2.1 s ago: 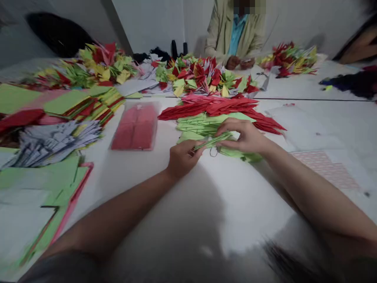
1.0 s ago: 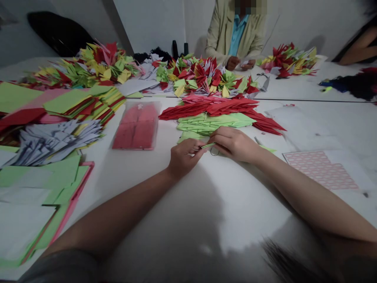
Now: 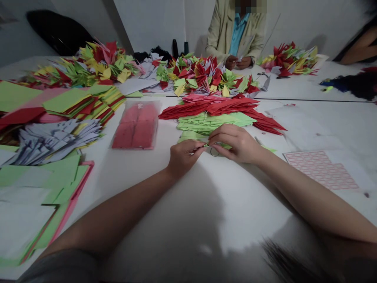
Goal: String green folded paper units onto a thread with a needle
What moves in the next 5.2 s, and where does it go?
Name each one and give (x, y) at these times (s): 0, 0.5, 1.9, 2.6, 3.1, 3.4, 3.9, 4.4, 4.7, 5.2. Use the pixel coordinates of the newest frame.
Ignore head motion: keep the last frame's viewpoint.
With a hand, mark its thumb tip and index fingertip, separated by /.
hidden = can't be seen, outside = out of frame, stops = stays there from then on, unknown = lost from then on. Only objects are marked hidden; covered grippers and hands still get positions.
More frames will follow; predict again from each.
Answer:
stack of green folded paper units: (206, 145) (206, 147) (210, 147) (203, 138) (206, 141) (211, 137) (202, 131) (206, 134) (207, 134) (205, 142)
needle with dark thread: (214, 150) (212, 152) (214, 152) (215, 149) (212, 145) (210, 144) (207, 142) (226, 124) (235, 117) (242, 142)
left hand: (205, 148)/(206, 147) (206, 151)/(206, 154) (206, 151)/(206, 155) (194, 136)/(194, 142) (204, 146)/(204, 143) (202, 144)/(202, 138) (196, 138)/(191, 134) (198, 141)/(193, 135) (201, 141)/(192, 137) (201, 144)/(196, 140)
right hand: (214, 148)/(211, 147) (212, 151)/(211, 149) (217, 145)/(210, 146) (214, 144)/(207, 141) (214, 142)/(212, 140) (211, 145)/(213, 120) (209, 143)/(209, 120) (227, 118)/(230, 103) (240, 111)/(241, 96) (254, 143)/(257, 128)

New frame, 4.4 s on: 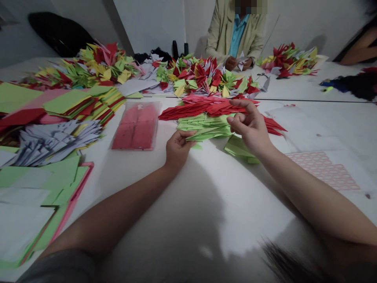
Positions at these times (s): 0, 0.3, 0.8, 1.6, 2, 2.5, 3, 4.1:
stack of green folded paper units: (206, 134) (207, 134) (205, 142) (215, 150) (219, 151) (216, 146) (221, 152) (219, 151)
needle with dark thread: (226, 124) (235, 118) (242, 143) (231, 154) (233, 154) (228, 152) (224, 159) (219, 164)
left hand: (198, 141)/(193, 136) (200, 141)/(192, 138) (201, 145)/(196, 141) (212, 154)/(209, 152) (212, 151)/(210, 152) (210, 145)/(203, 153) (218, 160)/(212, 160) (218, 160)/(213, 162)
right hand: (227, 118)/(230, 104) (240, 112)/(241, 97) (254, 143)/(257, 129) (234, 156)/(231, 153) (236, 152)/(235, 152) (231, 156)/(234, 141) (230, 158)/(228, 163) (242, 150)/(236, 156)

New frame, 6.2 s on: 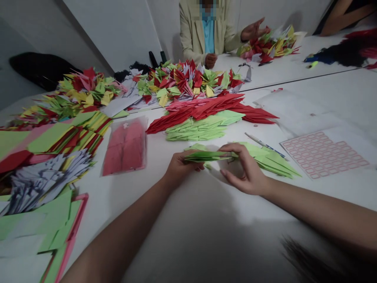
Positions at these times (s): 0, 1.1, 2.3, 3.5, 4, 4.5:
stack of green folded paper units: (207, 156) (239, 139) (217, 169) stops
bundle of green folded paper units: (199, 147) (201, 153) (188, 147) (199, 144) (191, 139) (185, 140)
needle with dark thread: hidden (260, 141) (225, 158) stops
left hand: (204, 163)/(207, 156) (195, 148)/(197, 155) (186, 145)/(189, 144) (190, 148)/(191, 144) (189, 150)/(181, 137) (183, 146)/(175, 136)
right hand: (222, 171)/(222, 152) (236, 144)/(237, 146) unknown

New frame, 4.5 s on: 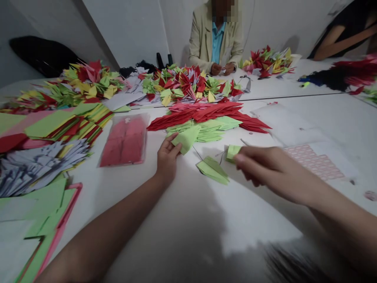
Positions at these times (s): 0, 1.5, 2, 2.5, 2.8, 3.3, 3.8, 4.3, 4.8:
stack of green folded paper units: (213, 170) (219, 160) (219, 161) (215, 161) (218, 151) (216, 155) (208, 153) (204, 153) (203, 152)
bundle of green folded paper units: (187, 138) (185, 147) (187, 150) (189, 151) (196, 162) (194, 174) (190, 176) (190, 175) (191, 171)
needle with dark thread: (221, 157) (210, 171) (212, 172) (211, 174) (213, 171) (217, 166) (214, 164) (215, 163) (225, 156)
left hand: (183, 145)/(177, 135) (174, 141)/(175, 138) (177, 142)/(178, 138) (180, 143)/(177, 134) (191, 152)/(190, 141) (196, 164)/(201, 151) (196, 155)/(192, 159) (193, 153)/(190, 157) (192, 152)/(188, 156)
right hand: (225, 165)/(240, 177) (223, 158)/(228, 167) (224, 158)/(228, 166) (219, 162)/(224, 168) (225, 154)/(225, 153) (225, 152)/(226, 153) (230, 149)/(222, 138) (214, 164)/(212, 168) (229, 153)/(231, 161)

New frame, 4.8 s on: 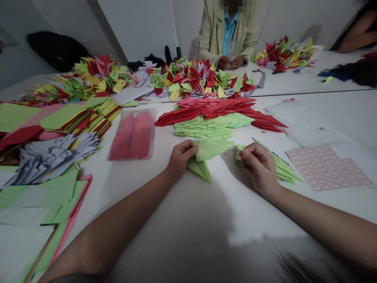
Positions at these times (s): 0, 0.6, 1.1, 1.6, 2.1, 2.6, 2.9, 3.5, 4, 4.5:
stack of green folded paper units: (212, 149) (224, 157) (234, 152) (236, 154) (237, 153) (237, 152) (237, 152) (235, 154) (234, 154) (233, 157)
bundle of green folded paper units: (200, 168) (204, 173) (216, 172) (211, 167) (211, 164) (211, 164) (210, 164) (209, 163) stops
left hand: (202, 148)/(197, 153) (210, 158)/(206, 161) (221, 193)/(221, 164) (217, 172)/(217, 160) (212, 166)/(219, 156) (211, 169)/(219, 157) (207, 167)/(213, 159) stops
right hand: (243, 151)/(244, 160) (225, 166)/(227, 146) (237, 152)/(237, 163) (243, 146)/(243, 161) (245, 145)/(248, 157) (245, 145)/(249, 158) (245, 146)/(248, 158) (242, 147)/(245, 159) stops

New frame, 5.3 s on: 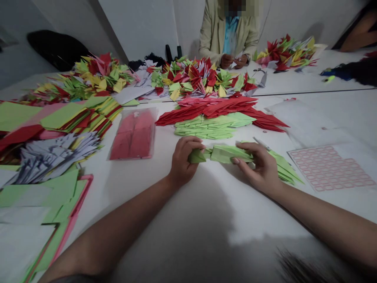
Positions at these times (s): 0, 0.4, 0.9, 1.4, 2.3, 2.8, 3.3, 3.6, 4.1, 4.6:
stack of green folded paper units: (229, 155) (224, 155) (223, 154) (226, 159) (219, 157) (222, 149) (222, 150) (219, 152) (218, 155) (209, 149)
bundle of green folded paper units: (197, 156) (198, 155) (196, 156) (201, 161) (198, 157) (212, 149) (213, 151) (212, 153) (212, 159) (207, 151)
left hand: (203, 152)/(204, 149) (203, 152)/(203, 149) (201, 152)/(202, 149) (212, 166)/(208, 146) (197, 144)/(192, 131) (202, 143)/(206, 146) (204, 145)/(208, 150) (210, 151)/(211, 153) (214, 160)/(211, 159) (204, 148)/(203, 143)
right hand: (235, 161)/(237, 151) (236, 162)/(234, 159) (235, 161)/(233, 160) (234, 160)/(234, 158) (225, 169)/(224, 145) (229, 162)/(232, 140) (229, 163)/(231, 142) (228, 165)/(229, 144) (230, 161)/(229, 158) (242, 153)/(239, 157)

